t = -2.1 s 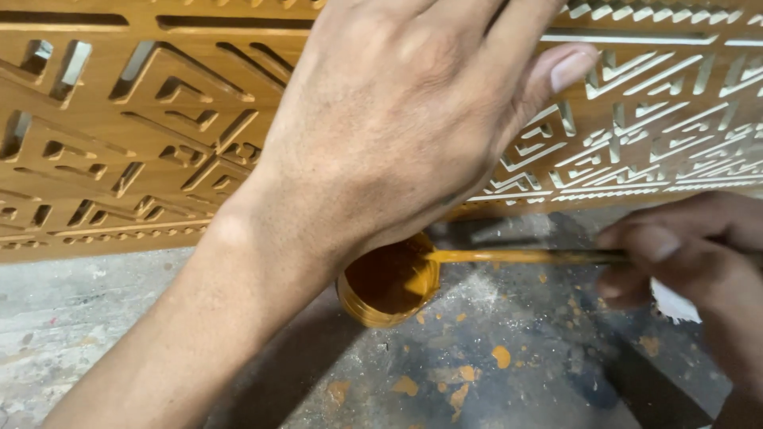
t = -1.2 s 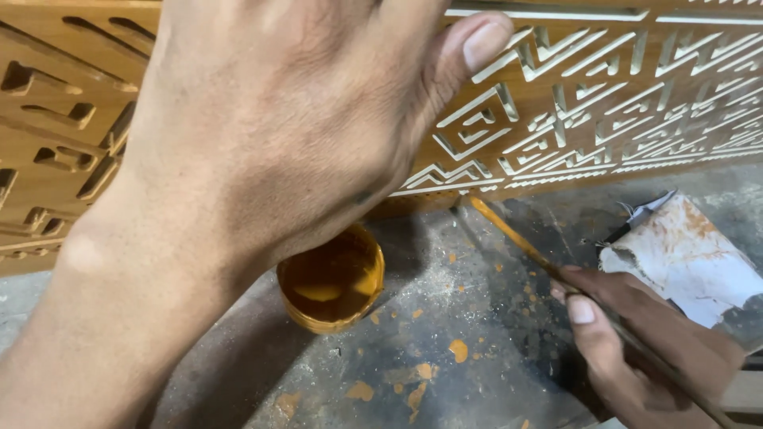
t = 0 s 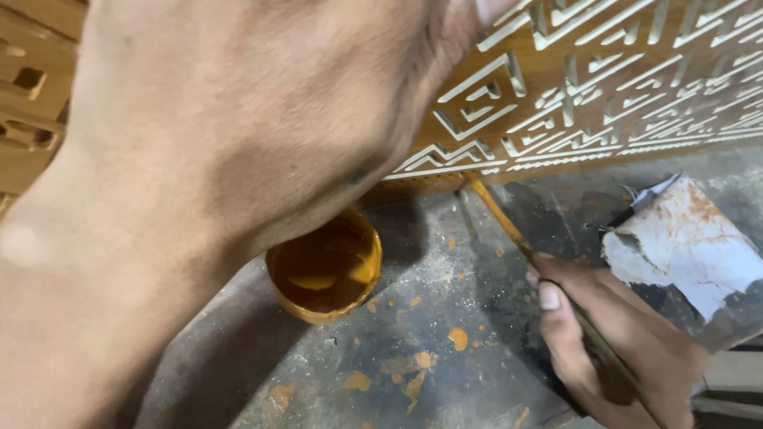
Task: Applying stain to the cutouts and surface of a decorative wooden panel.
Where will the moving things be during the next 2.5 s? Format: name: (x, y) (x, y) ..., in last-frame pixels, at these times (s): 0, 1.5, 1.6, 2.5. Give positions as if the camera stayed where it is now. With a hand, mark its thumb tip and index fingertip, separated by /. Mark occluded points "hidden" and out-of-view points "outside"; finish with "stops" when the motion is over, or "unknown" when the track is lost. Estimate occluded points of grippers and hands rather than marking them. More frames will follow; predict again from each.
thin paintbrush: (569, 303) (544, 305) (547, 308) hidden
right hand: (541, 283)/(542, 256) (525, 290)/(523, 255) (532, 295)/(530, 262) unknown

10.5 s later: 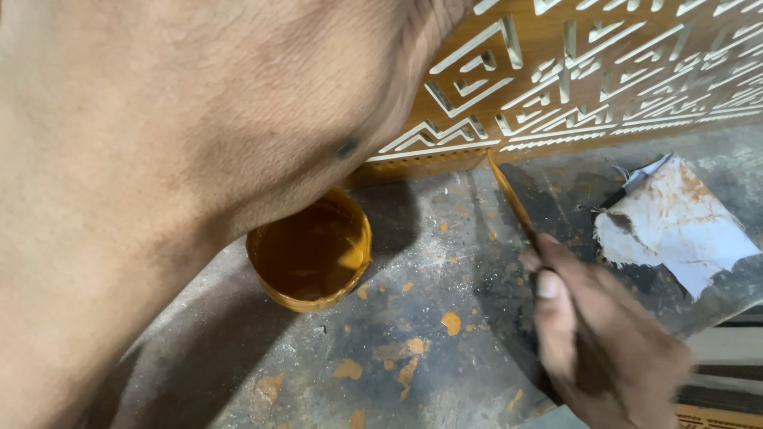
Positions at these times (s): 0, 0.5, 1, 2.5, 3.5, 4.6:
thin paintbrush: (560, 286) (625, 256) (490, 321) (563, 287) (474, 302) (560, 269)
right hand: (539, 270)/(542, 247) (707, 287)/(671, 281) (368, 306)/(370, 287) (540, 275)/(534, 243) (460, 302)/(467, 258) (630, 280)/(588, 263)

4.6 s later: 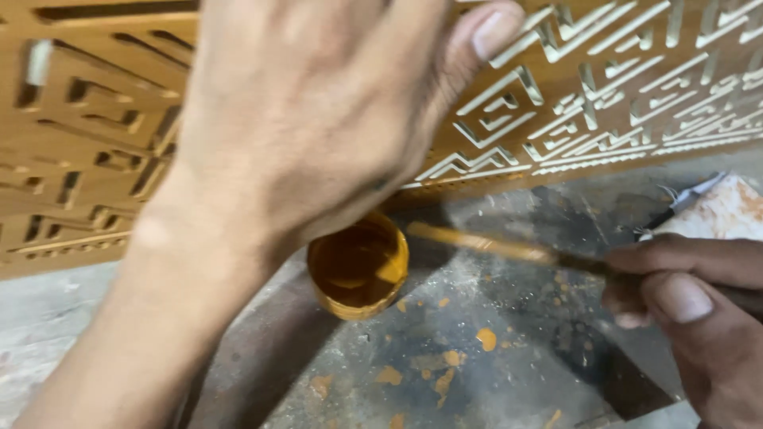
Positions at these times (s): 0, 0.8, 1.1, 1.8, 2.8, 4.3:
thin paintbrush: (602, 269) (595, 243) (632, 249) (613, 289) (570, 305) (532, 311)
left hand: (451, 58)/(429, 19) (453, 75)/outside (445, 82)/(446, 22) (430, 74)/(429, 58) (430, 74)/(419, 56) (423, 84)/(417, 66)
right hand: (668, 276)/(631, 265) (676, 208)/(637, 219) (702, 261)/(662, 258) (571, 270)/(568, 246) (545, 286)/(549, 255) (514, 292)/(511, 261)

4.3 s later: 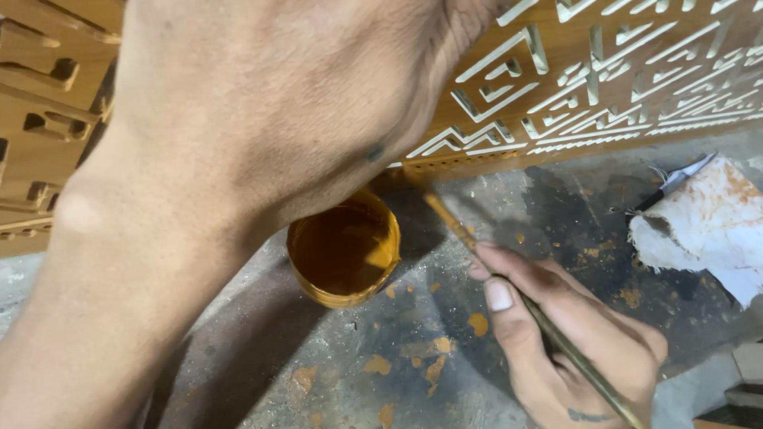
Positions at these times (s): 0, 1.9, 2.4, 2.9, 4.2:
thin paintbrush: (525, 300) (570, 278) (522, 264) (521, 269) (515, 252)
left hand: (404, 17)/outside outside unknown
right hand: (505, 279)/(503, 245) (535, 251)/(534, 229) (486, 259)/(490, 222) (494, 258)/(493, 219) (489, 242)/(492, 208)

